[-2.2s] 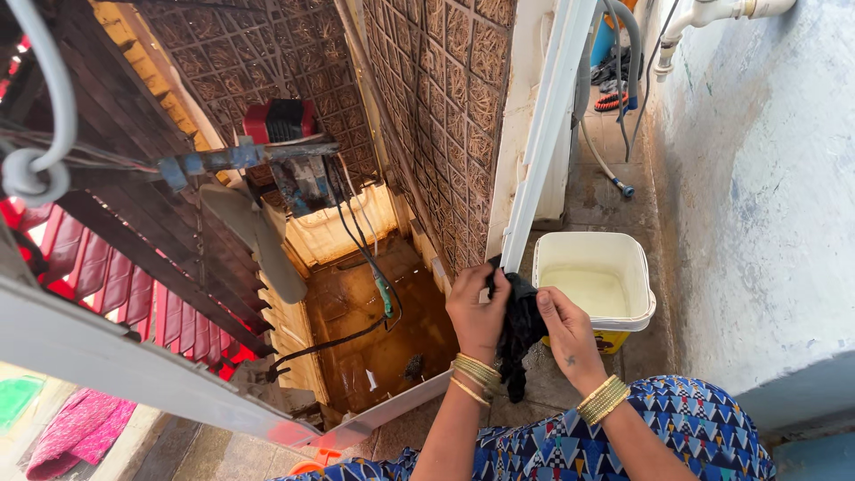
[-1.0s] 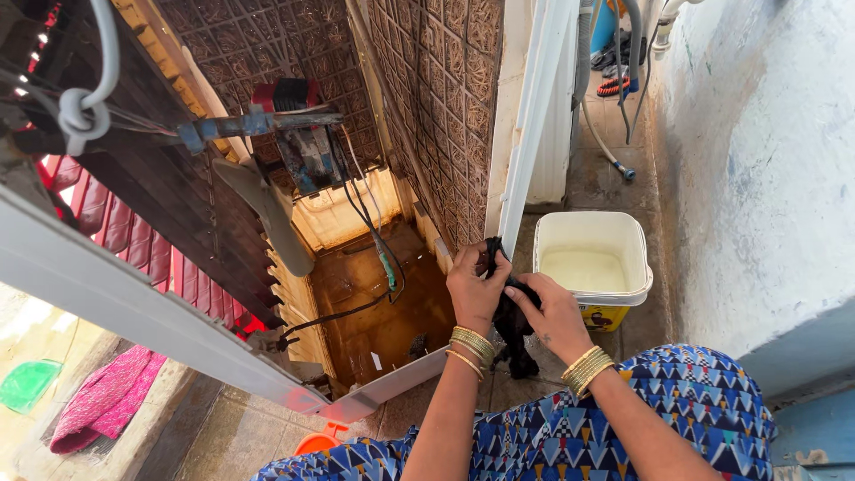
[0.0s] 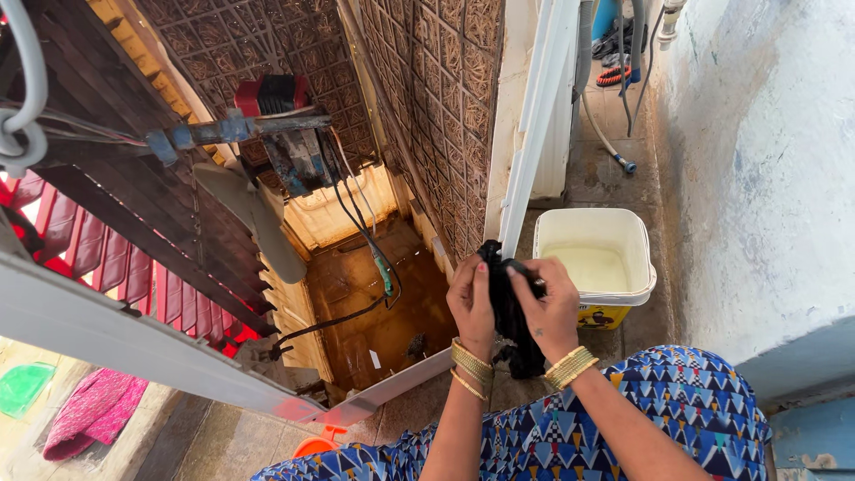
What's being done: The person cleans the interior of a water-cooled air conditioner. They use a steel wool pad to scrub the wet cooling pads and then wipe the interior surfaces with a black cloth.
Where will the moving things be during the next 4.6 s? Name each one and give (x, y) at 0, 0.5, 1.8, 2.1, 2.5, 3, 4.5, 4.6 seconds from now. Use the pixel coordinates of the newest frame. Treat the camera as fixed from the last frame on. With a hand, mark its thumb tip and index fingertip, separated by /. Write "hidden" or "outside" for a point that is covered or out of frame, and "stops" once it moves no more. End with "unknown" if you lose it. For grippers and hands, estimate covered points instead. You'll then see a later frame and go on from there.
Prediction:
black cloth: (509, 307) (502, 298) (507, 318) (505, 330) (494, 334) (491, 345) (503, 115) (496, 124)
left hand: (486, 266)/(489, 259) (491, 269)/(496, 266) (479, 299)/(484, 293) (484, 304)/(489, 304) (464, 325)/(472, 333) (460, 334)/(469, 337) outside outside
right hand: (514, 270)/(520, 270) (502, 265)/(514, 274) (508, 268)/(519, 269) (497, 286)/(509, 286) (492, 290)/(502, 288) (490, 303)/(501, 302) (560, 240)/(555, 233) (567, 244)/(561, 239)

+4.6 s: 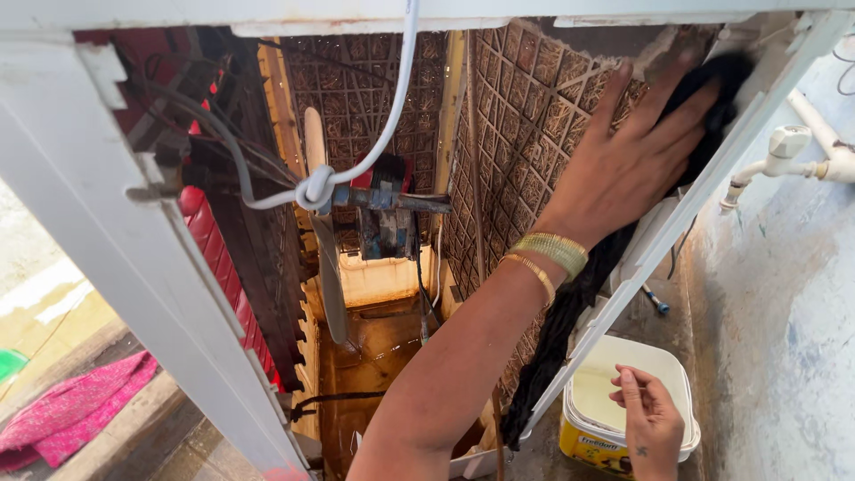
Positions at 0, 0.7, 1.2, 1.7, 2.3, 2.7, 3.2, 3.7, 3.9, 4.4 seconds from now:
black cloth: (608, 254) (592, 283) (611, 243) (620, 238) (636, 213) (638, 222) (642, 223) (639, 221) (644, 218) (654, 212)
left hand: (684, 167)/(694, 130) (661, 188)/(679, 138) (688, 134)/(704, 96) (689, 128)/(716, 87) (690, 112)/(721, 74) (691, 123)/(719, 87) (688, 122)/(719, 83) (700, 114)/(719, 63) (710, 107)/(729, 54) (732, 94)/(747, 43)
right hand: (627, 376)/(619, 369) (548, 333)/(636, 288) (545, 323)/(632, 300) (551, 323)/(627, 305) (552, 327)/(625, 310) (554, 328)/(627, 311) (557, 332)/(626, 314) (554, 329)/(622, 315) stops

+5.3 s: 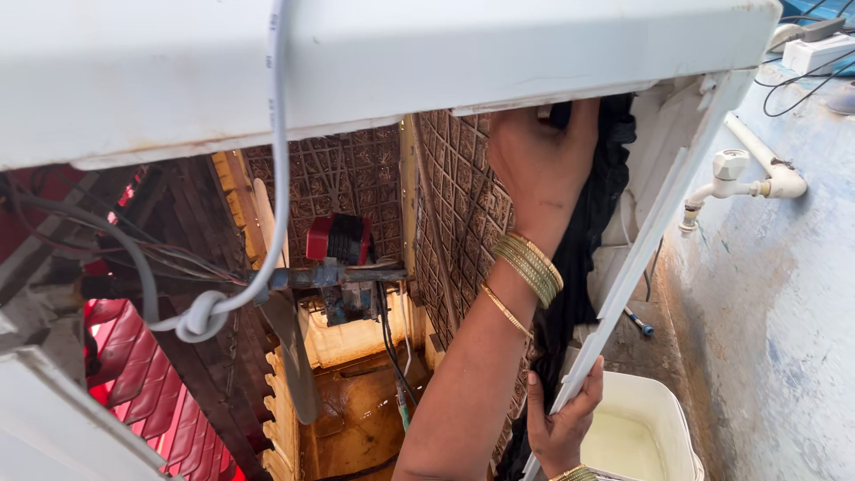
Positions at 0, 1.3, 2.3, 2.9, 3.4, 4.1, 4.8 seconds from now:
black cloth: (578, 261) (569, 233) (566, 240) (573, 233) (573, 250) (582, 264) (568, 268)
left hand: (590, 84)/(562, 101) (553, 75)/(577, 83) (558, 65)/(547, 61) (549, 65)/(566, 84) (567, 74)/(573, 83) (552, 96)/(582, 105) (586, 118)/(582, 95)

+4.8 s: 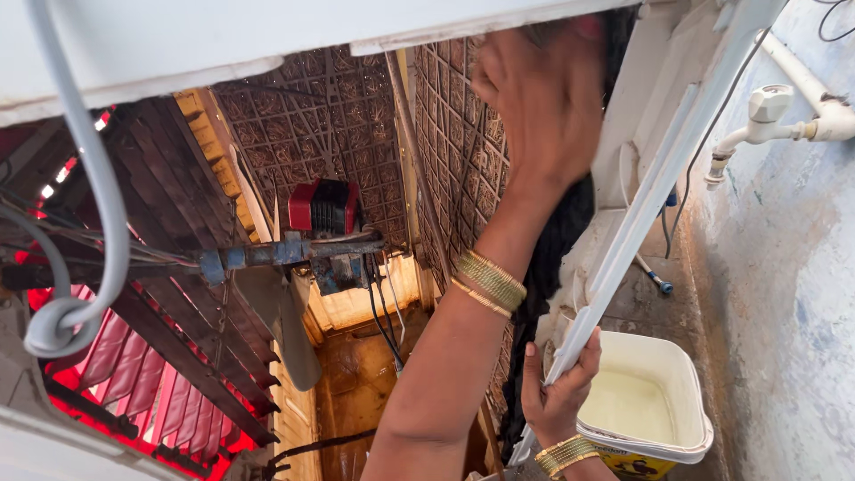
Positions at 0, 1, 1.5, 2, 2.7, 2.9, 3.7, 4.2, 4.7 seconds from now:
black cloth: (564, 234) (522, 245) (505, 294) (497, 284) (485, 291) (494, 267) (493, 234) (478, 240) (481, 255)
left hand: (582, 56)/(578, 29) (510, 53)/(479, 31) (535, 63)/(547, 63) (519, 75)/(522, 38) (532, 76)/(535, 45) (522, 89)/(530, 91) (472, 49)/(456, 33) (463, 40)/(467, 35) (463, 42)/(450, 32)

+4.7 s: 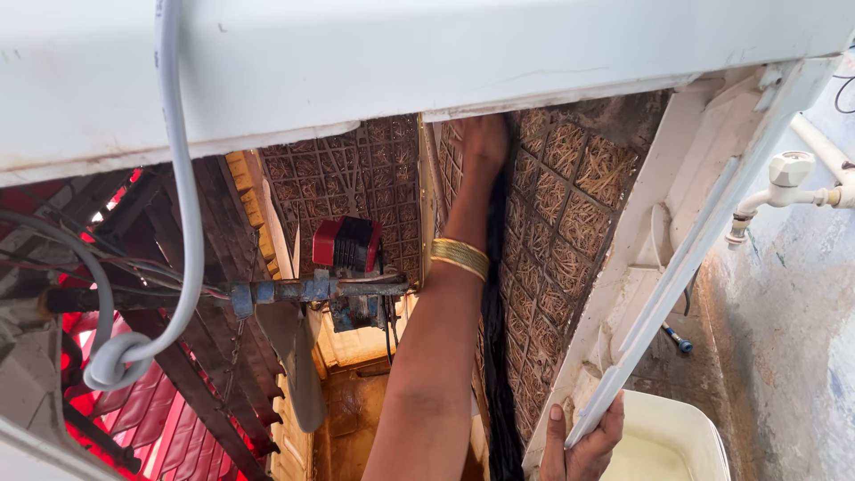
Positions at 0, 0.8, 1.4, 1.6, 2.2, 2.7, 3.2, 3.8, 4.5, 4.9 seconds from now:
black cloth: (494, 301) (503, 397) (518, 252) (515, 293) (530, 447) (535, 433) (550, 410) (567, 375) (546, 435) (544, 421)
left hand: (490, 95)/(477, 84) (581, 191)/(583, 160) (512, 263)/(483, 255) (511, 302)/(492, 291) (625, 248)/(661, 203) (614, 309)/(638, 263) (661, 233)/(684, 175) (614, 192)/(689, 124) (570, 308)/(631, 260) (569, 294)/(618, 245)
right hand: (557, 409)/(622, 396) (560, 411)/(621, 394) (559, 413)/(623, 393) (557, 415)/(621, 394) (558, 421)/(623, 396) (561, 422)/(625, 393) (567, 430)/(624, 397) (569, 426)/(620, 391) (547, 441)/(602, 393) (540, 445)/(584, 396)

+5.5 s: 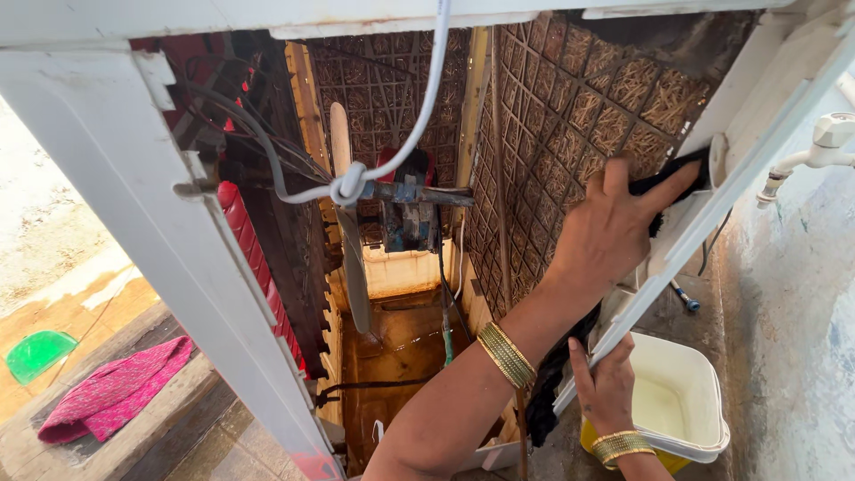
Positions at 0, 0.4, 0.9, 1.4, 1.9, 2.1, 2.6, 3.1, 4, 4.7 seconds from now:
black cloth: (574, 334) (570, 327) (579, 300) (583, 284) (594, 275) (586, 262) (572, 289) (568, 309) (545, 385) (552, 421)
left hand: (642, 211)/(696, 163) (648, 210)/(701, 161) (649, 202)/(690, 160) (664, 177)/(709, 153) (683, 159)/(738, 122) (669, 166)/(722, 140) (663, 165)/(705, 126) (663, 198)/(712, 163) (631, 244)/(682, 206) (606, 309)/(624, 269)

